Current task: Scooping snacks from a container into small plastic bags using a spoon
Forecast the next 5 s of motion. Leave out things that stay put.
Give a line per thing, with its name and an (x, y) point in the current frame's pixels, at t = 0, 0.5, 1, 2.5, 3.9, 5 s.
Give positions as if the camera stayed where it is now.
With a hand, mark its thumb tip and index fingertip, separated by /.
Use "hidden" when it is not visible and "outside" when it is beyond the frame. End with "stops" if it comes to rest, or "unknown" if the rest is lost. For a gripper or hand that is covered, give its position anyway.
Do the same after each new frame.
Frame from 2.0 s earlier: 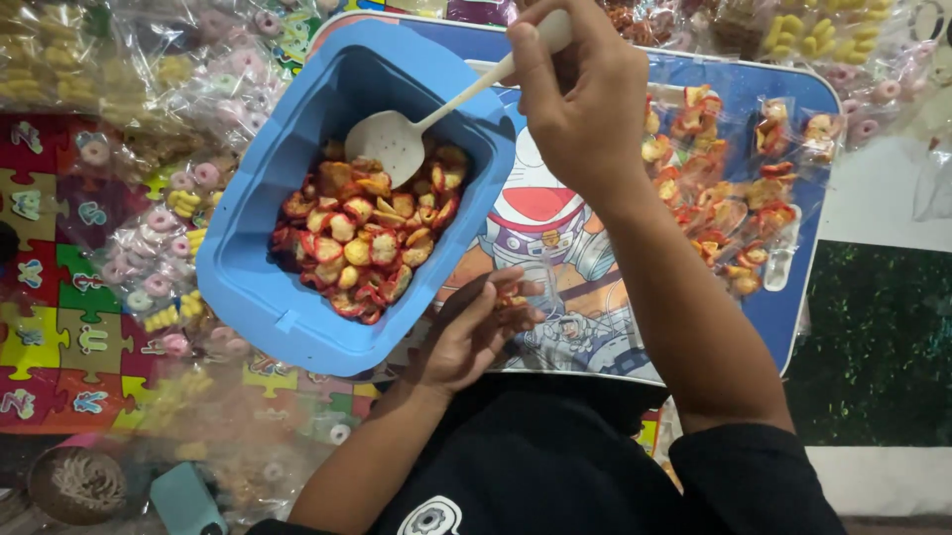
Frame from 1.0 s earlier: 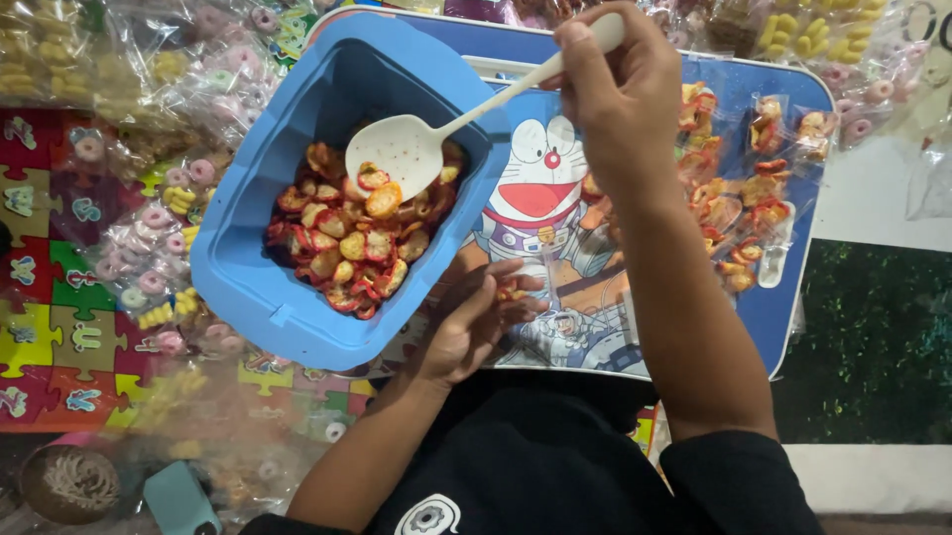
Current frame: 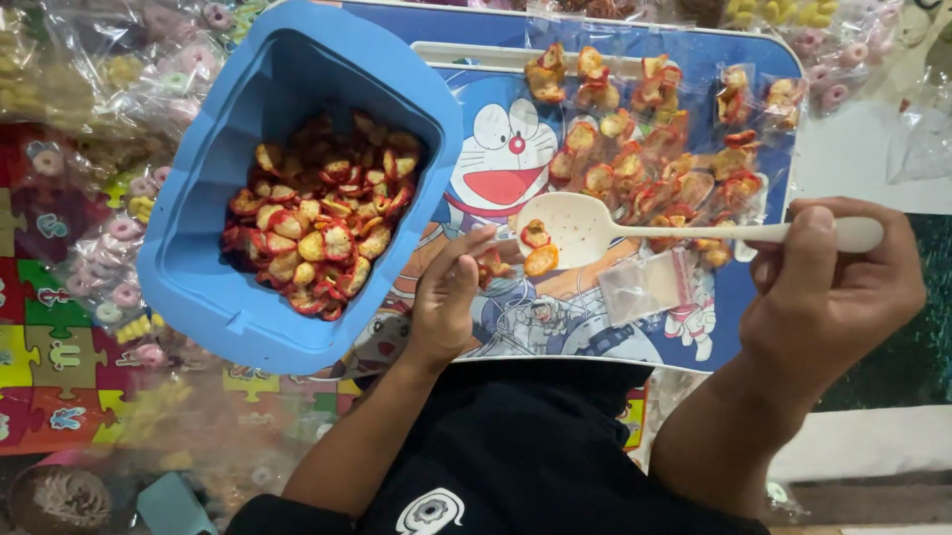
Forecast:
white plastic spoon: (692, 232) (681, 254) (721, 283) (389, 106) (718, 196) (667, 180)
small clear plastic bag: (495, 262) (503, 257) (517, 251) (475, 293) (497, 249) (489, 249)
left hand: (471, 261)/(494, 233) (479, 249)/(512, 220) (482, 249)/(519, 213) (444, 279)/(486, 259) (466, 238)/(507, 207) (452, 241)/(483, 199)
right hand: (818, 205)/(796, 217) (811, 256)/(799, 252) (875, 330)/(863, 320) (422, 52)/(425, 56) (862, 169)/(840, 183) (809, 158)/(796, 176)

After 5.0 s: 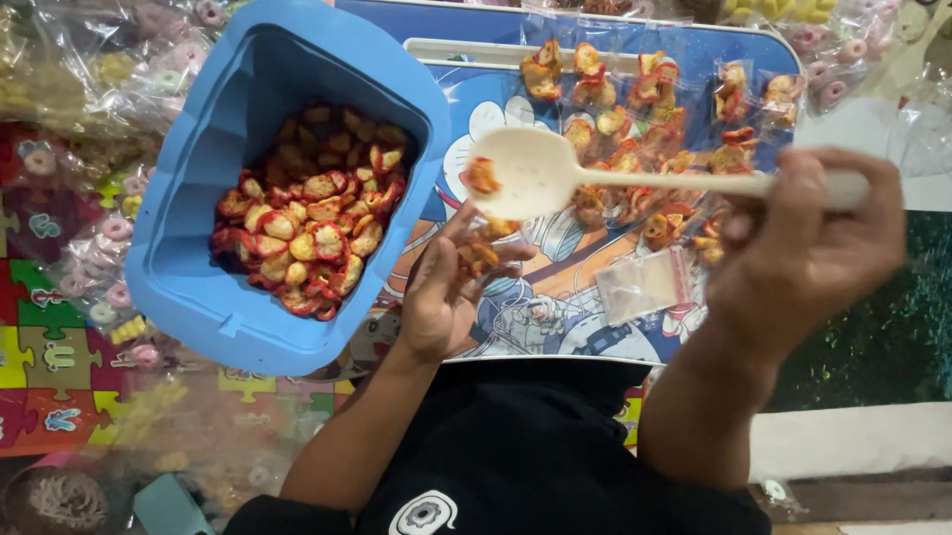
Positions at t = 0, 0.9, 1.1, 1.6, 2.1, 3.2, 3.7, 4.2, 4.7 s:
white plastic spoon: (662, 180) (396, 147) stops
small clear plastic bag: (483, 250) (492, 248) (530, 250) (562, 272) (568, 259) (639, 272) (610, 250) (588, 247) (585, 245)
left hand: (445, 241)/(477, 199) (450, 262)/(476, 211) (473, 264)/(509, 214) (514, 291)/(548, 232) (514, 261)/(556, 202) (592, 270)/(606, 222) (588, 250)/(592, 235) (580, 239)/(589, 225) (581, 233)/(579, 225)
right hand: (804, 157)/(791, 176) (579, 216)/(563, 176) (584, 273)/(601, 225) (579, 313)/(614, 261) (603, 302)/(598, 280) (697, 282)/(677, 287) (674, 303)/(681, 215) (606, 255)/(619, 241) (620, 245)/(625, 234)

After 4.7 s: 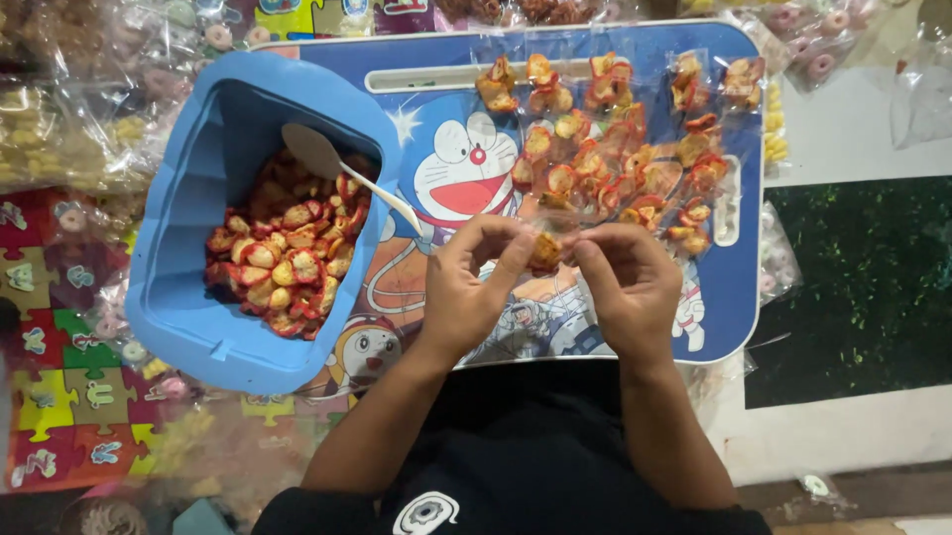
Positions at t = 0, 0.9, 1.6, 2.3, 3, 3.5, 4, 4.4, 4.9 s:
small clear plastic bag: (547, 248) (481, 172) (502, 110) (497, 122) stops
small clear plastic bag: hidden hidden hidden hidden hidden (586, 306) (498, 324) (483, 332) (473, 328)
left hand: (534, 236)/(533, 229) (470, 164)/(465, 167) (490, 90)/(477, 76) (613, 295)/(602, 288) (612, 321)/(613, 307) (606, 366)/(568, 252) (501, 310)/(494, 311) (470, 309)/(474, 316) (460, 322)/(459, 280)
right hand: (580, 244)/(585, 233) (594, 241)/(598, 213) (650, 274)/(641, 259) (642, 273)/(673, 266) (713, 276)/(713, 272) (603, 325)/(606, 310) (506, 307)/(512, 320) (497, 307)/(498, 303) (480, 306)/(498, 308)

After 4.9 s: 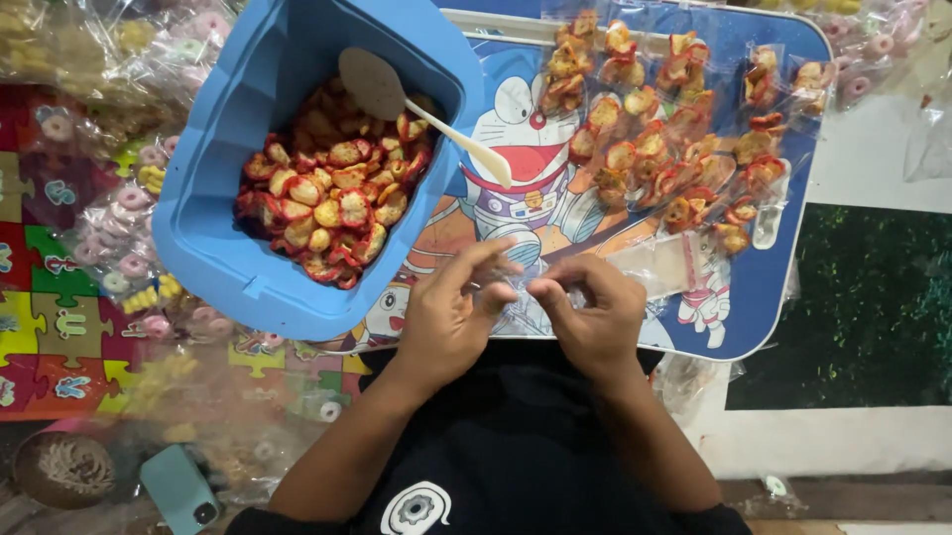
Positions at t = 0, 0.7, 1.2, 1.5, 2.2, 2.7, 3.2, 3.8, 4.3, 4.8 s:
small clear plastic bag: (522, 297) (525, 275) (513, 283) (522, 284) (509, 286) (489, 298) (485, 286) (501, 288) (519, 298) (533, 283)
left hand: (519, 288)/(515, 245) (503, 274)/(495, 240) (518, 287)/(513, 254) (520, 283)/(502, 270) (537, 336)/(503, 220) (506, 343)/(474, 239) (497, 316)/(467, 243) (499, 288)/(514, 259) (512, 303)/(513, 296) (531, 282)/(523, 285)
right hand: (529, 275)/(543, 280) (529, 303)/(538, 264) (529, 299)/(528, 292) (532, 302)/(525, 298) (529, 298)/(514, 286) (522, 307)/(498, 311) (508, 295)/(481, 284) (524, 289)/(500, 293) (535, 303)/(513, 302) (573, 303)/(559, 284)

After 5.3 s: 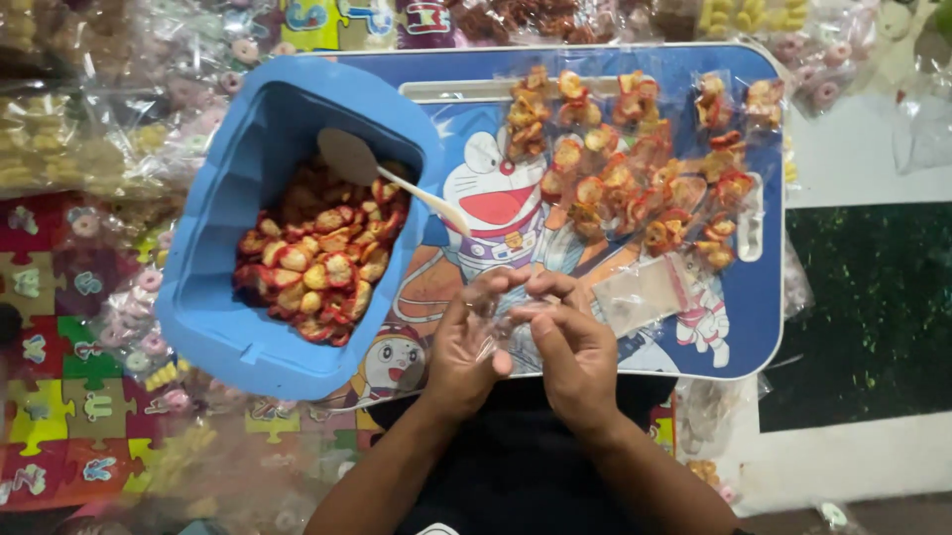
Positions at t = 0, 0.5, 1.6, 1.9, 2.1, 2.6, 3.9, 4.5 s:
white plastic spoon: (394, 178) (394, 178) (394, 178) (394, 178) (394, 178) (375, 170) (376, 121) (371, 127)
small clear plastic bag: (503, 318) (454, 342) (459, 341) (472, 339) (464, 342) (455, 334) (454, 331) (445, 329)
left hand: (510, 369)/(499, 281) (461, 364)/(455, 325) (459, 369)/(470, 329) (465, 360)/(473, 323) (462, 356)/(462, 315) (459, 351)/(451, 297) (466, 338)/(454, 305) (473, 347)/(443, 292)
right hand: (538, 319)/(518, 311) (438, 293)/(439, 273) (553, 321)/(567, 375) unknown

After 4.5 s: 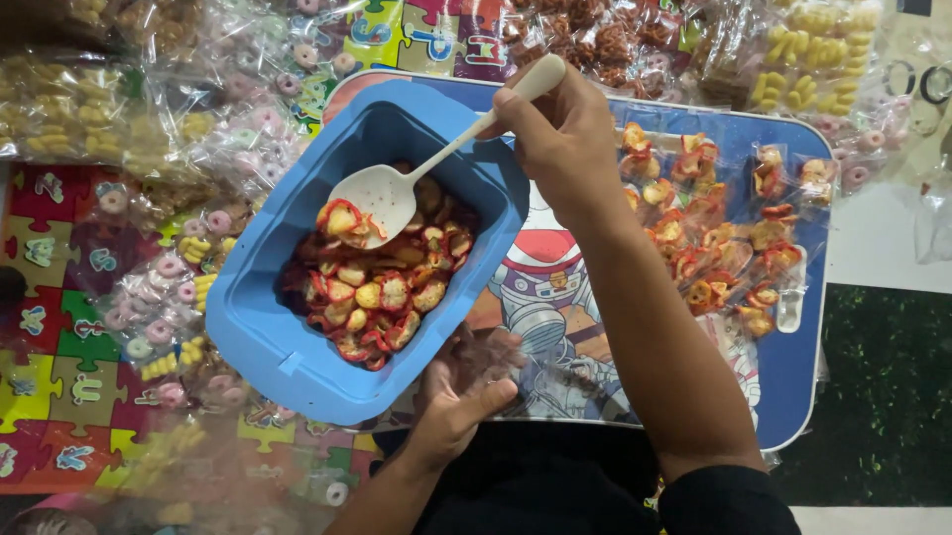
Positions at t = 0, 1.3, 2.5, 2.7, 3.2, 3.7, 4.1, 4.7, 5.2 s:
white plastic spoon: (446, 150) (632, 201) (742, 269) (733, 276) (738, 281) (742, 281) (748, 292) (747, 327) hidden
small clear plastic bag: (483, 361) (514, 332) (525, 328) (529, 330) (536, 329) (541, 327) (546, 326) stops
left hand: (511, 384)/(485, 322) (526, 352)/(512, 295) (539, 354)/(527, 294) (540, 355)/(532, 294) (549, 357)/(541, 292) (538, 340)/(541, 293) (540, 338)/(540, 300) (537, 337)/(533, 305) (528, 335)/(521, 303)
right hand: (500, 93)/(504, 98) (714, 157)/(722, 170) (835, 230)/(839, 227) (814, 234)/(820, 242) (799, 239)/(817, 248) (821, 242)/(821, 252) (846, 269)/(838, 268) (846, 331)/(851, 343) unknown

